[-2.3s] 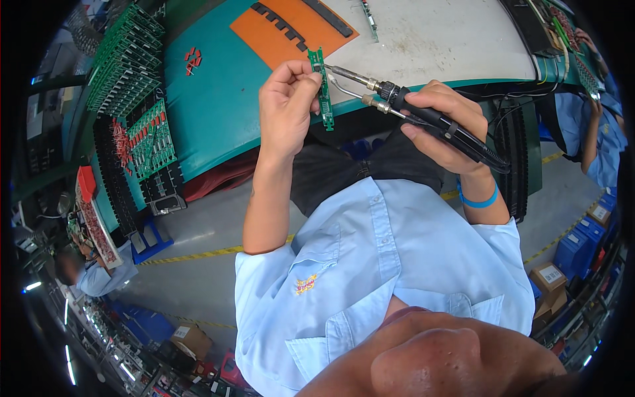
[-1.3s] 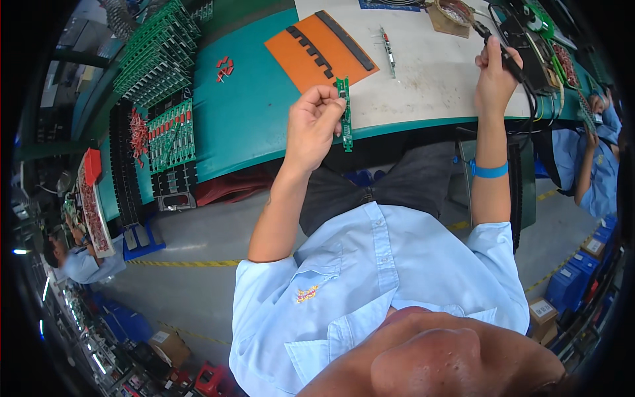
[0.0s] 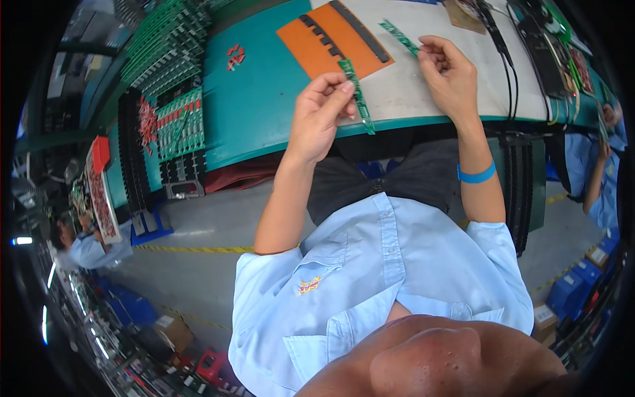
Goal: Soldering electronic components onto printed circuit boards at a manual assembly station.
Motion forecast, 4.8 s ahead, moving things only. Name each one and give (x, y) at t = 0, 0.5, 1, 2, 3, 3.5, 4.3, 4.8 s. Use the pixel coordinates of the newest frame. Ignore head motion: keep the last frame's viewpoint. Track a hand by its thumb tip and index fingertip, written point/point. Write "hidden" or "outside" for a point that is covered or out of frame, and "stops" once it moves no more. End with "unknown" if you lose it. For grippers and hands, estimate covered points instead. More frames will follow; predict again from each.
narrow green circuit board: (357, 96) (375, 100) (374, 82) (369, 69) (359, 70) (356, 79) (347, 84) (341, 83)
narrow green circuit board: (405, 41) (414, 48) (409, 38) (379, 68) (383, 75) (377, 76) (359, 74) (358, 70)
left hand: (347, 88)/(349, 79) (370, 87)/(364, 72) (365, 78)/(365, 74) (367, 74)/(362, 69) (357, 77)/(354, 68) (356, 82)/(352, 75) (350, 87)/(344, 77) (357, 90)/(348, 78)
right hand: (421, 59)/(419, 43) (418, 57)/(417, 42) (422, 55)/(419, 44) (390, 87)/(391, 64) (383, 95)/(386, 80) (380, 99)/(387, 83) (374, 103)/(381, 90) (372, 103)/(377, 89)

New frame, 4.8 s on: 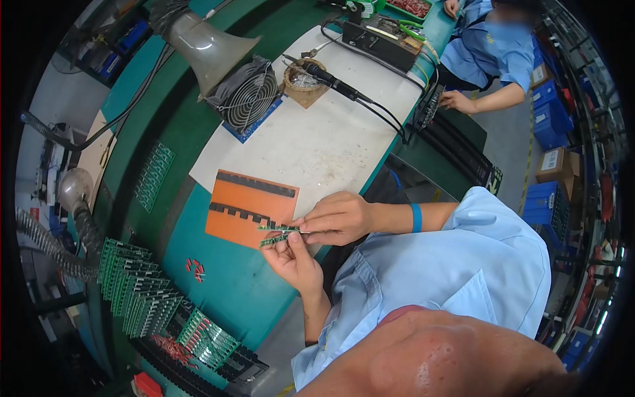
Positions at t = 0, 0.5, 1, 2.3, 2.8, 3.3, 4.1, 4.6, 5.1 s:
narrow green circuit board: (281, 238) (279, 240) (277, 235) (274, 235) (284, 229) (285, 222) (273, 238) (281, 234) (281, 231)
narrow green circuit board: (286, 229) (285, 229) (284, 227) (285, 228) (288, 223) (284, 216) (275, 232) (286, 227) (286, 226)
left hand: (295, 234)/(281, 230) (292, 231)/(275, 225) (290, 224)/(274, 221) (286, 228)/(267, 222) (295, 227)/(274, 220) (299, 223)/(282, 214) (278, 232)/(265, 221) (289, 229)/(276, 219) (291, 227)/(278, 217)
right hand: (311, 233)/(307, 226) (313, 233)/(308, 228) (314, 223)/(304, 219) (313, 233)/(302, 226) (317, 230)/(306, 222) (315, 223)/(305, 218) (349, 216)/(344, 210) (359, 123)/(351, 120) unknown

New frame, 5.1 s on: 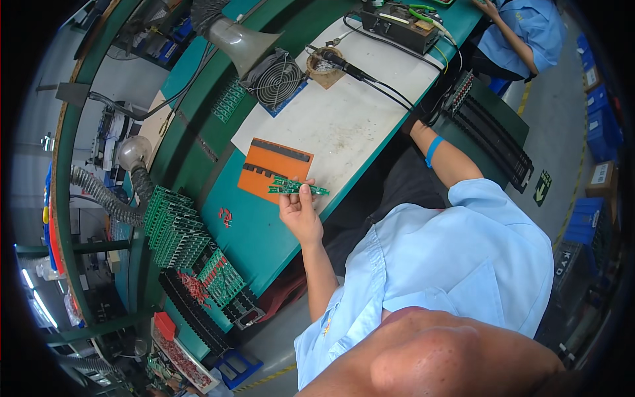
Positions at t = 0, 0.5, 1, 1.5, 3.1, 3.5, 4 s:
narrow green circuit board: (296, 190) (296, 189) (297, 187) (352, 186) (333, 139) (424, 213) (487, 288)
narrow green circuit board: (301, 186) (300, 184) (301, 183) (357, 182) (333, 134) (429, 210) (489, 290)
left hand: (304, 186)/(295, 178) (301, 185)/(294, 176) (305, 184)/(298, 176) (364, 193)/(361, 181) (326, 198)/(300, 190) (358, 192)/(338, 160) (446, 210)/(430, 202)

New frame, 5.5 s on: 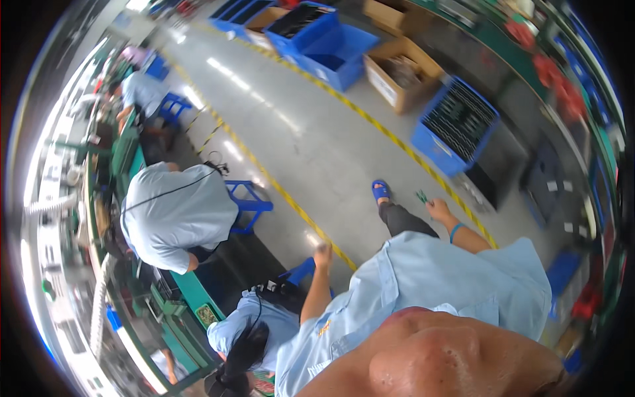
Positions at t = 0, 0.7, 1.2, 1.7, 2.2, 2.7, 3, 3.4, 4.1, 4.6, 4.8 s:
narrow green circuit board: (424, 199) (302, 83) hidden hidden hidden (206, 42) (186, 47) (171, 65) (174, 75) (160, 89) (146, 102)
narrow green circuit board: (427, 198) (302, 80) hidden hidden hidden (206, 42) (186, 47) (170, 64) (174, 74) (159, 88) (146, 101)
left hand: (331, 247)/(328, 250) (236, 144)/(241, 150) (132, 69)/(130, 69) (140, 42)/(138, 43) (131, 51)/(126, 53) (124, 50)/(117, 54) (149, 64)/(146, 66) (132, 110)/(133, 115) (139, 125)/(139, 129) (144, 112)/(146, 113) (145, 105)/(147, 104)
right hand: (427, 204)/(432, 209) (305, 85)/(311, 88) (291, 77)/(295, 81) (241, 49)/(246, 50) (218, 45)/(221, 46) (204, 42)/(207, 42) (188, 45)/(191, 44) (172, 63)/(174, 62) (174, 72)/(177, 71) (159, 84)/(162, 83) (146, 98)/(149, 97)

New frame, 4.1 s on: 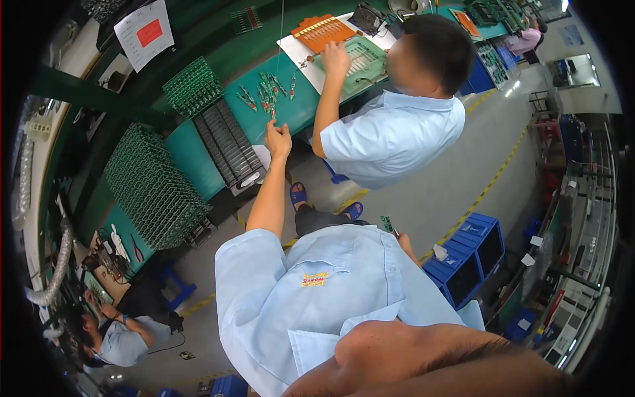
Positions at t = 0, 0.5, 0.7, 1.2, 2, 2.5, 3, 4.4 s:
narrow green circuit board: (388, 226) (355, 218) (317, 200) (287, 184) (243, 126) (247, 113) (253, 118) (248, 118)
narrow green circuit board: (391, 225) (358, 216) (321, 198) (294, 185) (245, 125) (248, 113) stops
left hand: (284, 127)/(274, 121) (298, 176)/(294, 179) (303, 204)/(307, 205) (294, 187)/(303, 187) (251, 130)/(253, 135) (250, 119)/(252, 126) (260, 124)/(258, 129) (269, 135)/(249, 132)
right hand: (390, 235)/(392, 236) (363, 228)/(365, 231) (327, 209)/(329, 214) (302, 200)/(305, 205) (377, 236)/(380, 239) (371, 238)/(372, 239) (371, 230)/(372, 230) (368, 230)/(369, 230)

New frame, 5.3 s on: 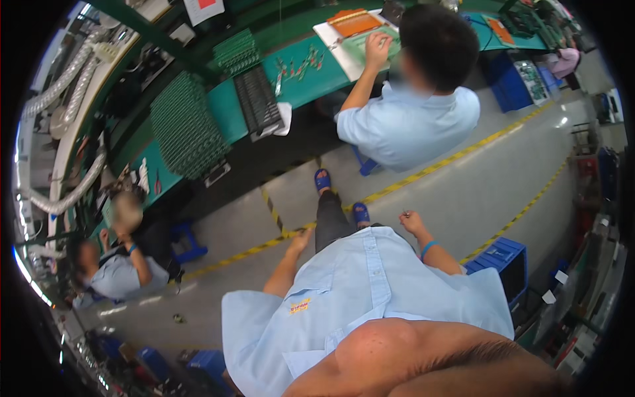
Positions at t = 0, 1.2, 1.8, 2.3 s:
left hand: (306, 227)/(306, 230) (256, 284)/(244, 277) (238, 232)/(246, 234) (234, 175)/(245, 179)
right hand: (400, 217)/(399, 219) (224, 282)/(231, 278) (285, 84)/(291, 88) (286, 97)/(295, 97)

